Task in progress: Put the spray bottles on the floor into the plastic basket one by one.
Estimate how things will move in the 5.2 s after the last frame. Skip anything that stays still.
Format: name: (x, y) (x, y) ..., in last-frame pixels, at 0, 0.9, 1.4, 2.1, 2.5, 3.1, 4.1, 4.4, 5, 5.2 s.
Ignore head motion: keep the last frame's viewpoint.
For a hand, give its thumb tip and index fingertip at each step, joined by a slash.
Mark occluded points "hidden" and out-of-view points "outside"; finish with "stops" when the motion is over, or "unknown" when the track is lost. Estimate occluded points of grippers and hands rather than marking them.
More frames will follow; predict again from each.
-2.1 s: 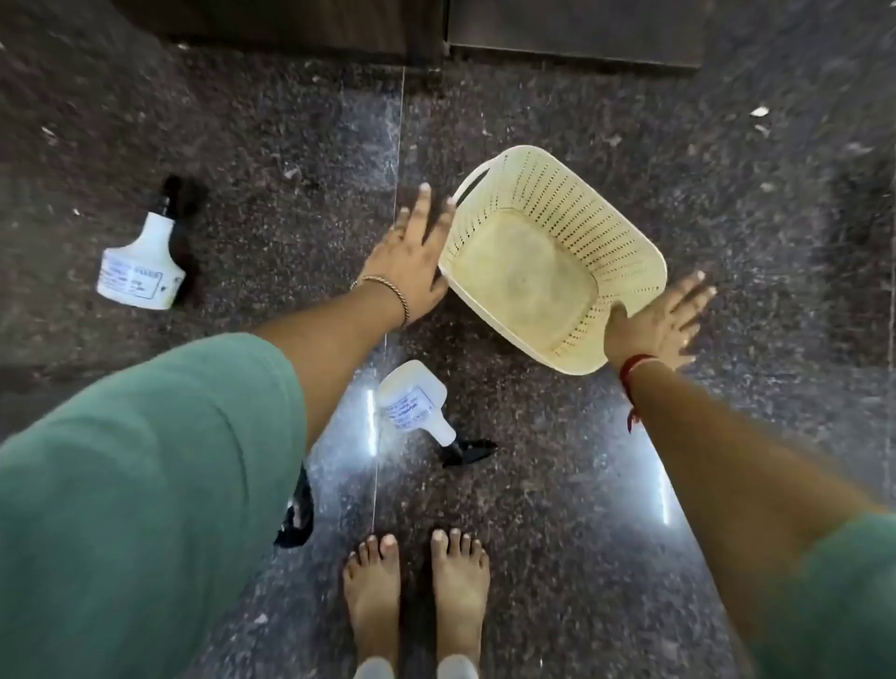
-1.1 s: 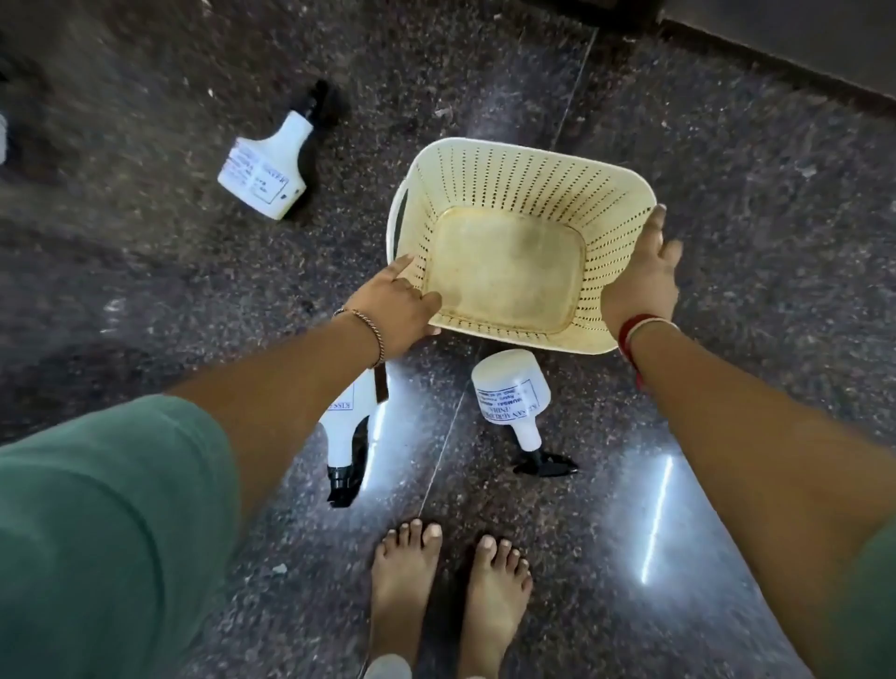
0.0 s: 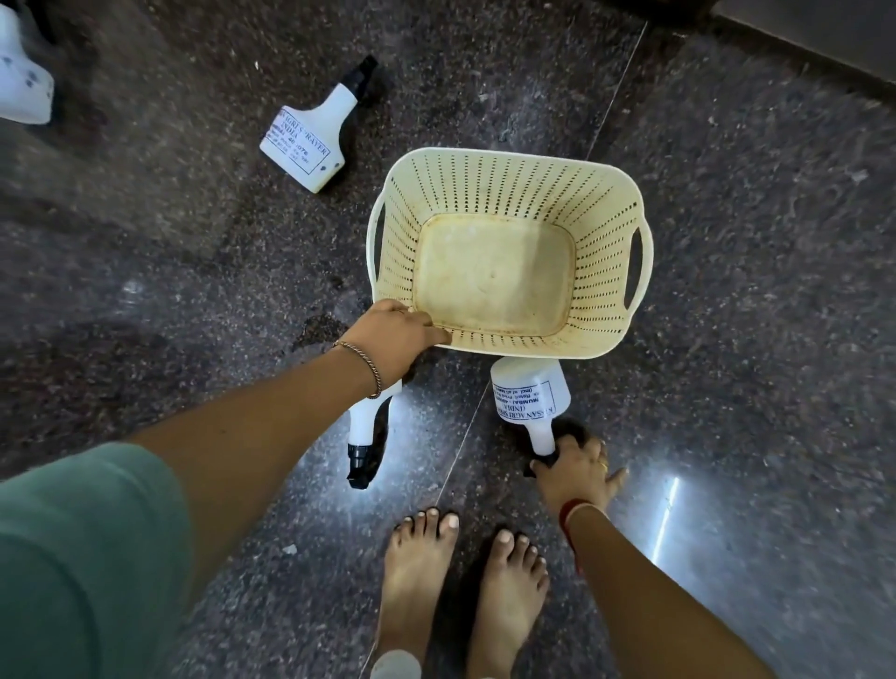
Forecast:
cream plastic basket: (508, 253) (502, 283) stops
white spray bottle with black trigger: (532, 399) (504, 286) (423, 320) (403, 342) (403, 342) (403, 342) (437, 305) (442, 312) (439, 321) (440, 321)
white spray bottle with black trigger: (368, 409) (368, 409) (368, 409) (369, 379) (335, 408) hidden (483, 249) (475, 254) (466, 261) (463, 263)
left hand: (406, 336)/(452, 326) (398, 368)/(447, 354) (401, 369)/(431, 351) (380, 445)/(343, 429) (306, 453)/(286, 427) (418, 456)/(415, 428) (437, 303)/(428, 287) (445, 313)/(435, 291) (439, 316)/(428, 306) (442, 313)/(432, 306)
right hand: (536, 461)/(558, 448) (555, 286)/(599, 344) (418, 292)/(439, 284) (368, 284)/(389, 239) (359, 356)/(332, 324) (390, 423)/(379, 364) (474, 252)/(484, 229) (474, 273)/(475, 244) (498, 214)/(514, 190) (460, 229)/(481, 230)

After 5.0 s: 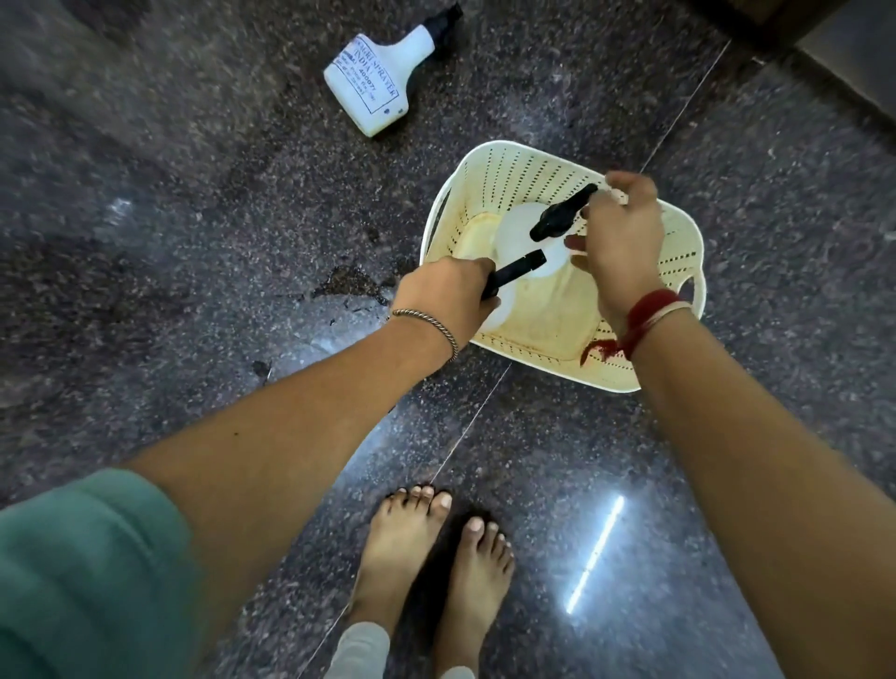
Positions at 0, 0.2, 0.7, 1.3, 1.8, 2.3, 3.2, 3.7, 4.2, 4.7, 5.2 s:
white spray bottle with black trigger: (496, 291) (495, 291) (493, 286) (496, 284) (492, 281) (482, 275) stops
white spray bottle with black trigger: (535, 235) (532, 236) (518, 220) (529, 232) (535, 237) (564, 196) stops
white spray bottle with black trigger: outside outside outside outside outside outside outside outside outside outside (155, 47)
left hand: (492, 286)/(480, 275) (494, 284)/(483, 276) (492, 276)/(475, 272) (495, 271)/(475, 271) (512, 293)/(465, 276) (363, 224)/(338, 164) outside (235, 12)/outside outside outside outside
right hand: (584, 191)/(598, 173) (540, 200)/(555, 207) (582, 181)/(520, 198) (564, 195)/(516, 204) (584, 204)/(524, 187) (597, 166)/(590, 100) outside (354, 33)/outside unknown

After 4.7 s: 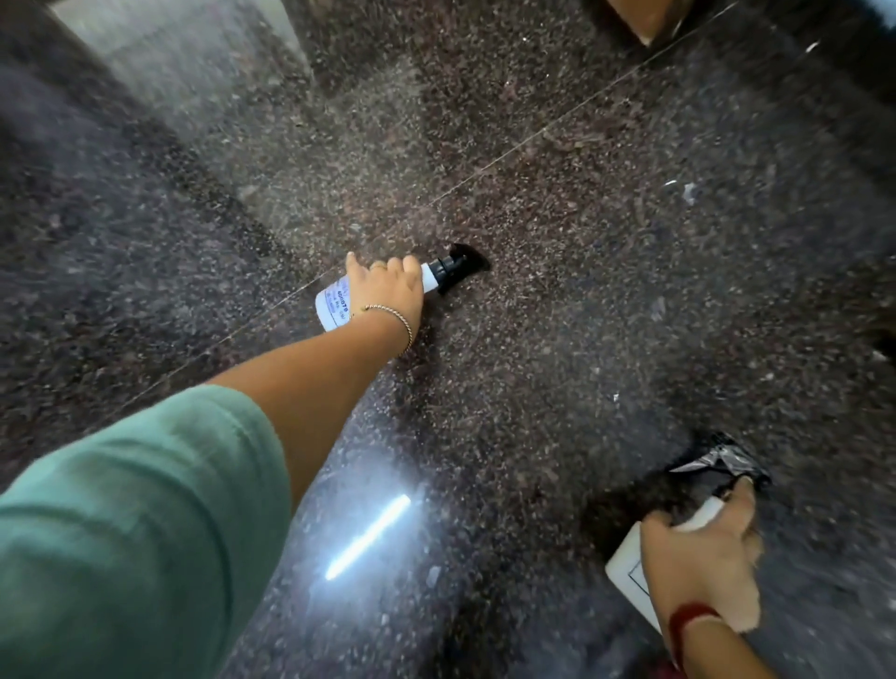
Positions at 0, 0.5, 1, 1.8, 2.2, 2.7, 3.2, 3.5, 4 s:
white spray bottle with black trigger: (661, 557) (658, 550) (656, 552) (685, 659) outside hidden hidden hidden outside
white spray bottle with black trigger: (367, 295) (400, 370) (407, 387) (445, 629) outside hidden outside outside outside
left hand: (397, 295)/(401, 270) (429, 370)/(436, 346) (448, 384)/(439, 363) (497, 603)/(470, 562) outside unknown
right hand: (667, 507)/(752, 481) (662, 515)/(740, 476) (657, 515)/(728, 467) (680, 588)/(762, 514) outside unknown

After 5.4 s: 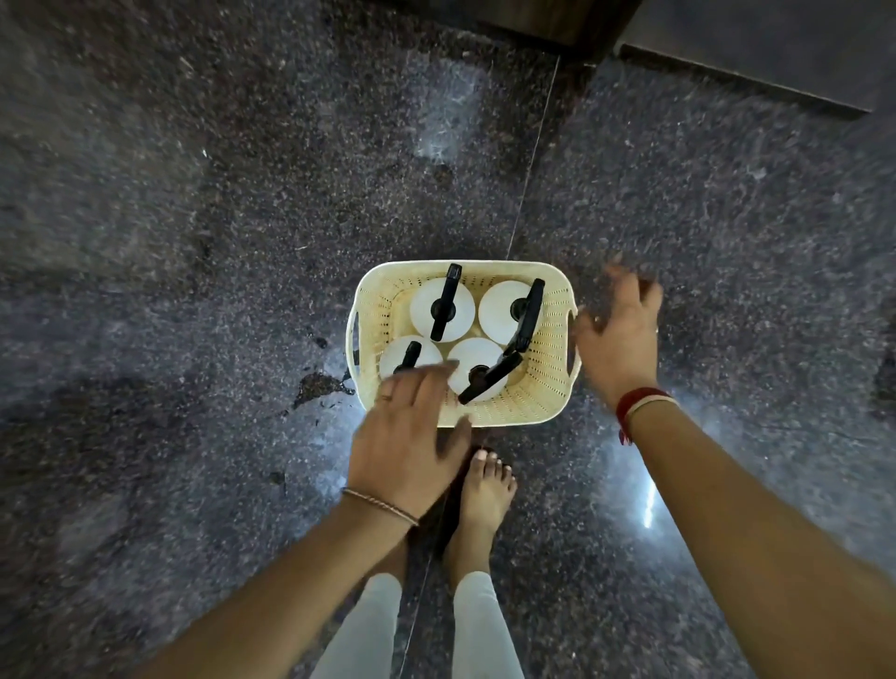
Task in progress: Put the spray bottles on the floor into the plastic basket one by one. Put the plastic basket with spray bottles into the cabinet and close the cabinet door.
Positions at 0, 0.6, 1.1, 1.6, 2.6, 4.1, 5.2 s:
cream plastic basket: (463, 343) (463, 343) (463, 343) (463, 343) (463, 343) (514, 364) outside
white spray bottle with black trigger: (409, 360) (409, 360) (409, 360) (409, 360) (409, 360) (443, 375) outside
white spray bottle with black trigger: (442, 308) (442, 308) (442, 308) (442, 308) (456, 307) (492, 317) outside
white spray bottle with black trigger: (510, 311) (511, 310) (516, 313) (506, 311) (508, 312) (567, 329) outside
white spray bottle with black trigger: (477, 370) (476, 363) (471, 364) (471, 364) (473, 371) (520, 391) outside
left hand: (467, 417)/(450, 367) (490, 366)/(482, 357) (488, 373)/(479, 364) (520, 385)/(475, 370) (464, 296)/(436, 283) (394, 339)/(382, 342) outside
right hand: (584, 312)/(596, 274) (539, 308)/(547, 304) (536, 306)/(545, 306) (511, 306)/(529, 303) (513, 288)/(539, 299) (615, 389)/(619, 390) outside

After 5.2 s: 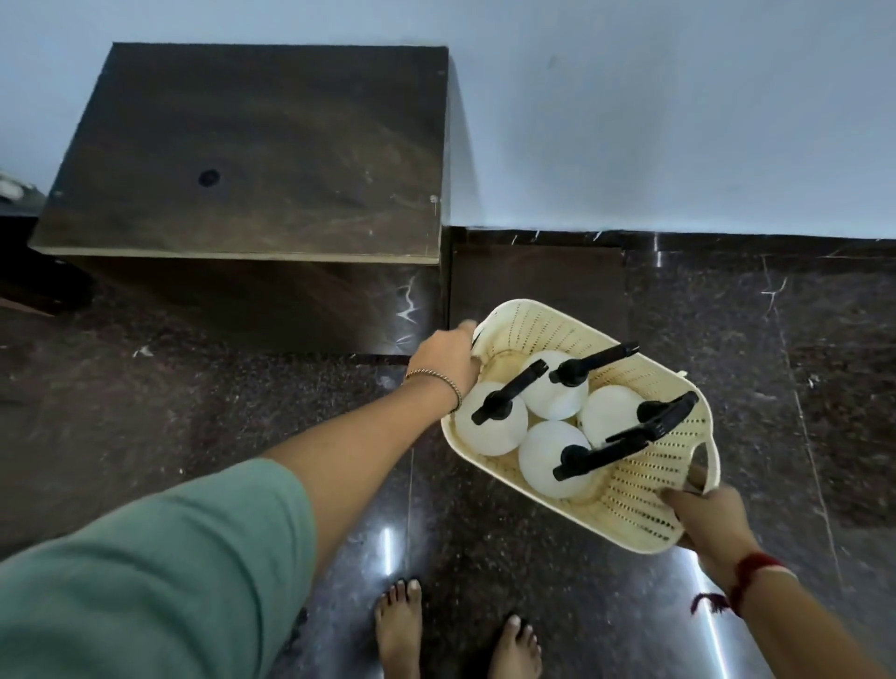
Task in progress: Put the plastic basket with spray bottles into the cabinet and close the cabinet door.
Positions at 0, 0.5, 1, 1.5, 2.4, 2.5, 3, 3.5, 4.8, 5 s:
cream plastic basket: (578, 427) (604, 449) (612, 475) (557, 476) (352, 416) (348, 409) (341, 381) (309, 341) (327, 263) (315, 270)
white spray bottle with black trigger: (491, 416) (518, 436) (523, 448) (468, 465) (269, 440) (268, 433) (275, 404) (258, 368) (293, 285) (282, 289)
white spray bottle with black trigger: (556, 384) (577, 407) (588, 431) (531, 439) (330, 393) (327, 388) (323, 365) (291, 334) (311, 258) (299, 263)
white spray bottle with black trigger: (619, 417) (641, 443) (645, 478) (588, 472) (387, 406) (383, 398) (375, 372) (339, 336) (357, 263) (343, 268)
white spray bottle with black trigger: (557, 459) (581, 480) (581, 502) (534, 507) (348, 452) (346, 443) (341, 413) (315, 372) (332, 285) (319, 291)
dark wooden cabinet door: (273, 305) (264, 304) (252, 324) (211, 371) (136, 436) (125, 434) (91, 432) (105, 365) stops
left hand: (476, 353)/(473, 336) (448, 325)/(455, 274) (445, 345)/(438, 349) (335, 463)/(347, 455) (62, 537)/outside (9, 535)/outside outside (288, 382)/(231, 322) (302, 307)/(258, 251) (288, 321)/(250, 270)
right hand: (661, 497)/(660, 476) (684, 519)/(684, 499) (677, 557)/(681, 531) (625, 544)/(636, 518) (437, 450)/(430, 441) (431, 438)/(426, 430) (417, 407)/(416, 398) (399, 358)/(396, 347) (391, 268)/(395, 267) (366, 279)/(388, 276)

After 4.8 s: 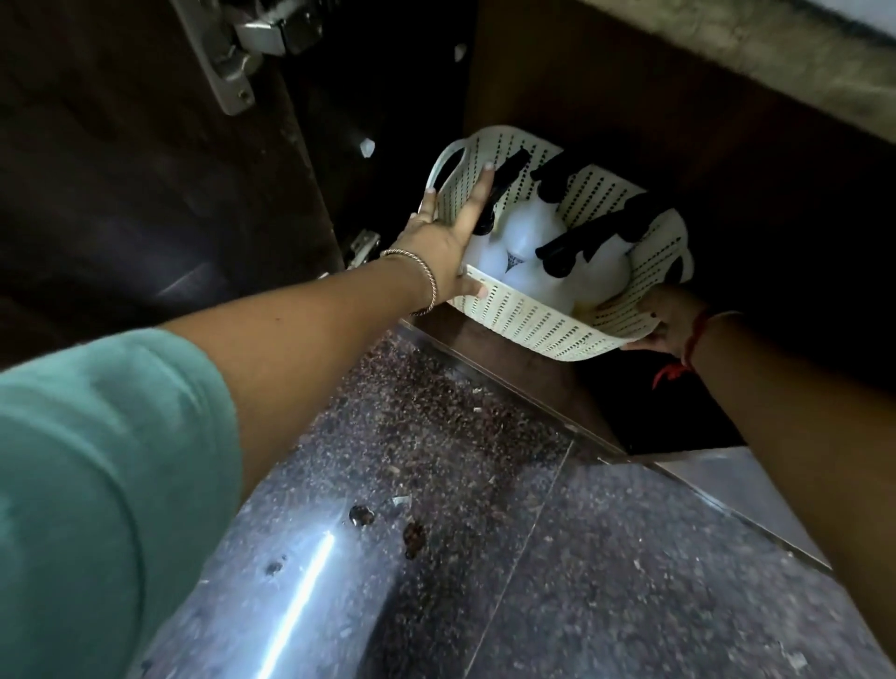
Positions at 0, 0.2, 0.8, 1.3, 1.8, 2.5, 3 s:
cream plastic basket: (557, 245) (556, 244) (534, 240) (534, 240) (534, 240) hidden hidden
white spray bottle with black trigger: (484, 249) (481, 248) (469, 233) (469, 233) (469, 233) hidden hidden
dark wooden cabinet door: (140, 196) (140, 196) (140, 196) outside (361, 381) (508, 306) (519, 287)
left hand: (477, 290)/(477, 165) (459, 304)/(464, 185) unknown
right hand: (637, 304)/(629, 303) (615, 302)/(632, 314) unknown

